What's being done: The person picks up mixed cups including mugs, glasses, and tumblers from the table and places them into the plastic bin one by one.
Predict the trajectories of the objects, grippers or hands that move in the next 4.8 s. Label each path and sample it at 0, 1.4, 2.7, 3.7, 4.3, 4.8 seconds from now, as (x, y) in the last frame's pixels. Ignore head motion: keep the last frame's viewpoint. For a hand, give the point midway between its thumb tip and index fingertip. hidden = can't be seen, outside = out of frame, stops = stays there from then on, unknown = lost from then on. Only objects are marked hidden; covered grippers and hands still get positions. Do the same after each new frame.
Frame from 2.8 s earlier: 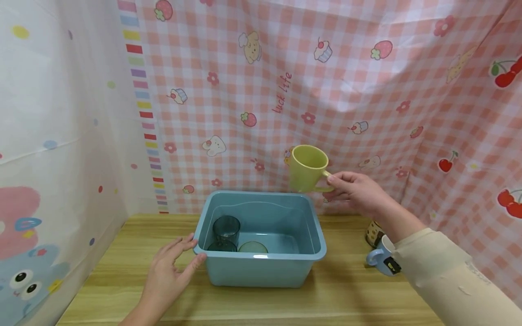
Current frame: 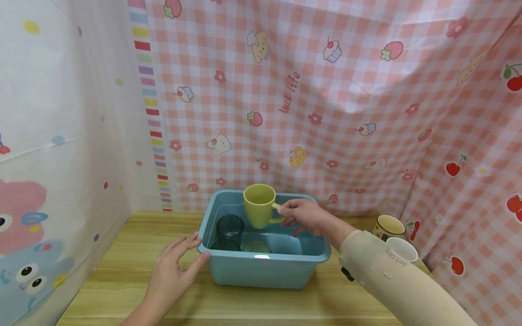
yellow-green mug: (259, 206) (256, 221) (260, 228) stops
right hand: (276, 209) (271, 224) (275, 230) (276, 229) (274, 228) (273, 219)

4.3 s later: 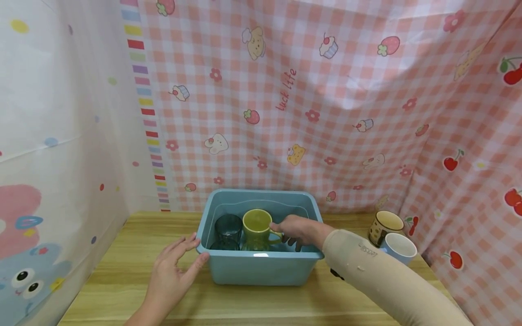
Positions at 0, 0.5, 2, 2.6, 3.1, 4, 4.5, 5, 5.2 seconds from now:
light blue mug with white interior: (397, 248) (397, 248) (397, 248) (397, 248) (397, 248) (397, 248) (397, 248) (397, 248) (397, 261)
right hand: (273, 227) (272, 218) (331, 168) (371, 162) (397, 170) (399, 194) (391, 217) (387, 229) (388, 230)

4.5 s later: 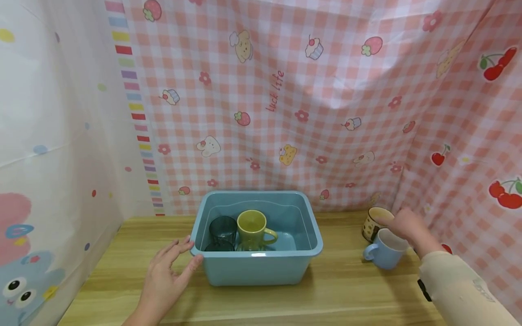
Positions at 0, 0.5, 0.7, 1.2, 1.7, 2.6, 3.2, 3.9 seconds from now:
right hand: (382, 213) (378, 225) (380, 226) (384, 233) (396, 248) (388, 262) (390, 263) (392, 258)

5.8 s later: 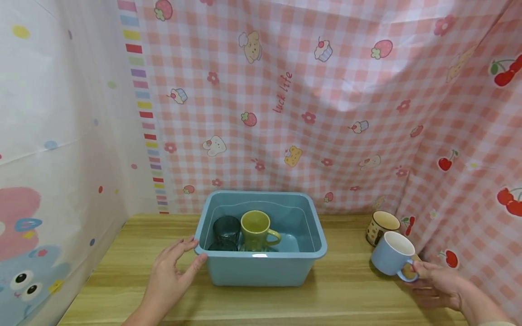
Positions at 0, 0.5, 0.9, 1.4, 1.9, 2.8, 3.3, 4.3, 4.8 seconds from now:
light blue mug with white interior: (390, 249) (388, 243) (382, 224) (370, 210) (356, 196) (315, 179) (297, 187) (287, 201) (283, 211)

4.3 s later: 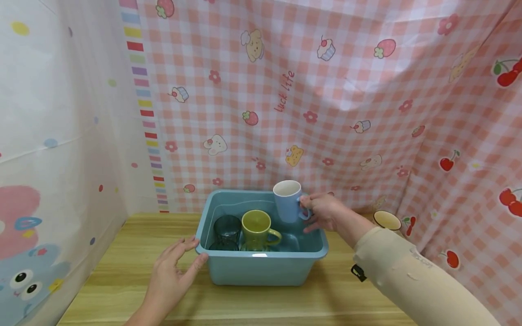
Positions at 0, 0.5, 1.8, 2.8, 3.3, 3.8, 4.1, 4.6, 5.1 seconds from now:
light blue mug with white interior: (288, 201) (284, 210) (283, 221) (284, 232) stops
right hand: (297, 200) (292, 207) (291, 218) (291, 230) unknown

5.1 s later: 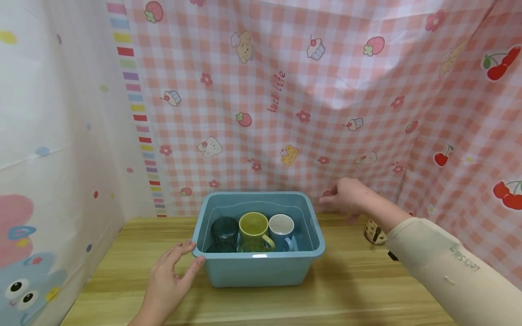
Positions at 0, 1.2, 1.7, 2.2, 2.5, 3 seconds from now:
right hand: (320, 199) (373, 190) (390, 189) (384, 212) (380, 218) (379, 222)

